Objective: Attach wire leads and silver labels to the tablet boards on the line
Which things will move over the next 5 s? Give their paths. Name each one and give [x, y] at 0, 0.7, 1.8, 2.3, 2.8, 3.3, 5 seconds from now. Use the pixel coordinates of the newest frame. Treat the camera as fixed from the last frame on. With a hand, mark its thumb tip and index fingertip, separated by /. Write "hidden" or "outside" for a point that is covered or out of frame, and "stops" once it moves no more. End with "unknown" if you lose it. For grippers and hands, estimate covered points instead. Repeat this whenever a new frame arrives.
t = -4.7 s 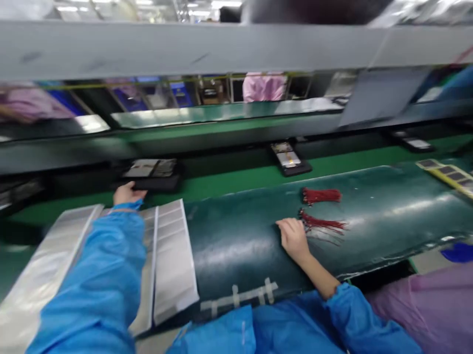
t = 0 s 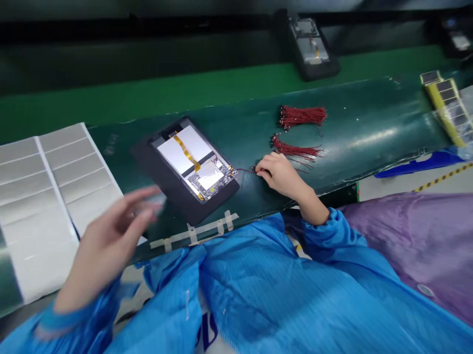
thin red and black wire lead: [245, 170] [250, 163] hidden hidden [236, 163] [215, 179] hidden
left hand: [161, 208]/[159, 196] [246, 164]/[249, 165] unknown
right hand: [258, 171]/[257, 177] [252, 160]/[251, 163] unknown

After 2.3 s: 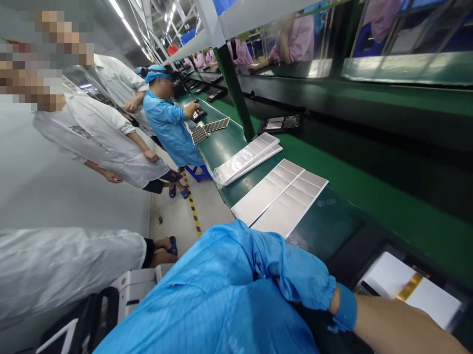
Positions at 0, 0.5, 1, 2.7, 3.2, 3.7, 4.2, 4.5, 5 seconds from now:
open tablet on black foam tray: [405, 298] [405, 298] [405, 298] hidden [343, 270] [378, 254] [391, 262] stops
thin red and black wire lead: hidden outside [399, 334] hidden outside [440, 284] [361, 290] [360, 289] [364, 291]

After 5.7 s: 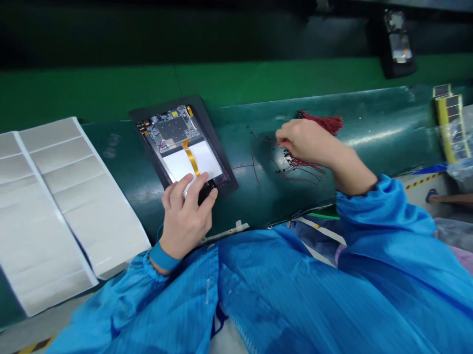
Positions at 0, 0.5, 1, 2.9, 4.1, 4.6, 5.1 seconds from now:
open tablet on black foam tray: [183, 153] [183, 153] [183, 153] [204, 161] [237, 161] stops
open tablet on black foam tray: outside outside outside outside [157, 167] stops
left hand: [206, 204]/[219, 194] [182, 207]/[178, 185] [145, 206]/[125, 175] outside unknown
right hand: [280, 143]/[282, 148] [237, 176]/[228, 172] [236, 184]/[237, 188] [156, 177]/[155, 159] [188, 231]/[207, 228] [183, 263]/[205, 256] [194, 276]/[194, 273]

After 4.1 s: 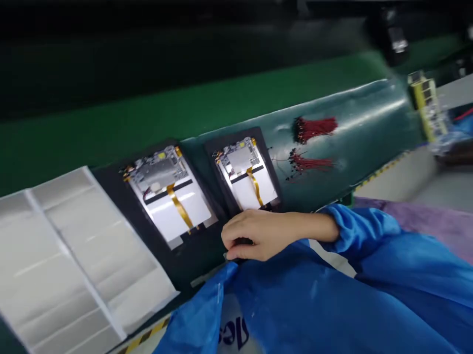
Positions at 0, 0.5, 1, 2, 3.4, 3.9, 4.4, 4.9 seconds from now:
sheet of silver labels: [103, 251] [103, 251] [103, 251] [106, 280] [172, 316] stops
silver label: hidden hidden hidden [121, 332] [262, 214] [259, 213] stops
right hand: [227, 262]/[245, 255] [229, 295]/[248, 282] [237, 302]/[236, 299] [134, 328]/[135, 318] [269, 213]/[270, 214] [268, 210]/[268, 213] stops

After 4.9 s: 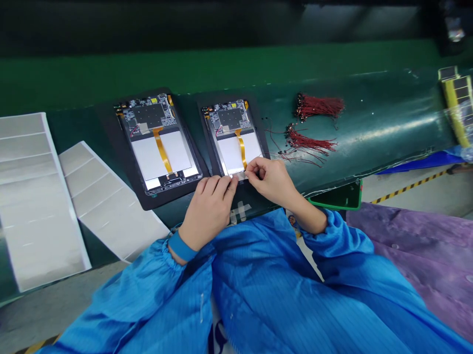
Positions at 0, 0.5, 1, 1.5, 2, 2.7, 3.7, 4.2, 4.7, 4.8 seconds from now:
open tablet on black foam tray: [235, 139] [235, 139] [235, 139] [235, 139] [238, 141] [195, 45] [222, 27] stops
silver label: [239, 176] [238, 175] [242, 174] [246, 174] [239, 176] [200, 74] [227, 52] stops
thin red and black wire lead: hidden hidden hidden hidden hidden hidden [282, 156] [250, 182] [235, 172] [221, 174]
left hand: [227, 198]/[236, 177] [231, 197]/[236, 177] [234, 188]/[249, 171] [233, 185]/[252, 174] [214, 204]/[228, 180] [161, 207]/[168, 187] [167, 218]/[168, 196] [256, 187]/[248, 185] [242, 178]/[239, 172] [233, 179]/[228, 168]
right hand: [249, 174]/[248, 177] [249, 174]/[249, 177] [261, 171]/[255, 165] [262, 171]/[255, 167] [264, 179]/[269, 176] [212, 94]/[228, 78] [284, 158]/[281, 159] [253, 186]/[258, 191] [238, 171]/[238, 174] [223, 175]/[227, 174]

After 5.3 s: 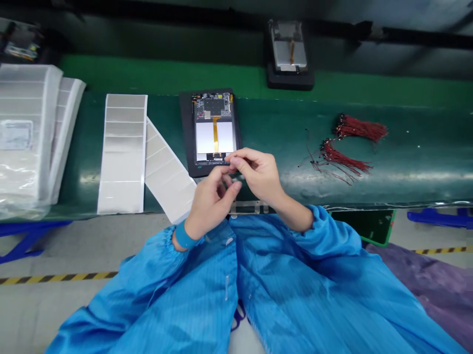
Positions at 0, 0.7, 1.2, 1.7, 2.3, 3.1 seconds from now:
thin red and black wire lead: [229, 167] [221, 176] [219, 158] stops
left hand: [237, 181]/[234, 173] [215, 182]/[219, 179] [208, 172]/[213, 164] [211, 170]/[222, 162] [220, 169]/[227, 166] [215, 172]/[225, 163]
right hand: [230, 158]/[226, 163] [225, 175]/[229, 180] [227, 160]/[229, 164] [228, 162]/[229, 166] [231, 159]/[230, 160] [229, 158]/[226, 159]

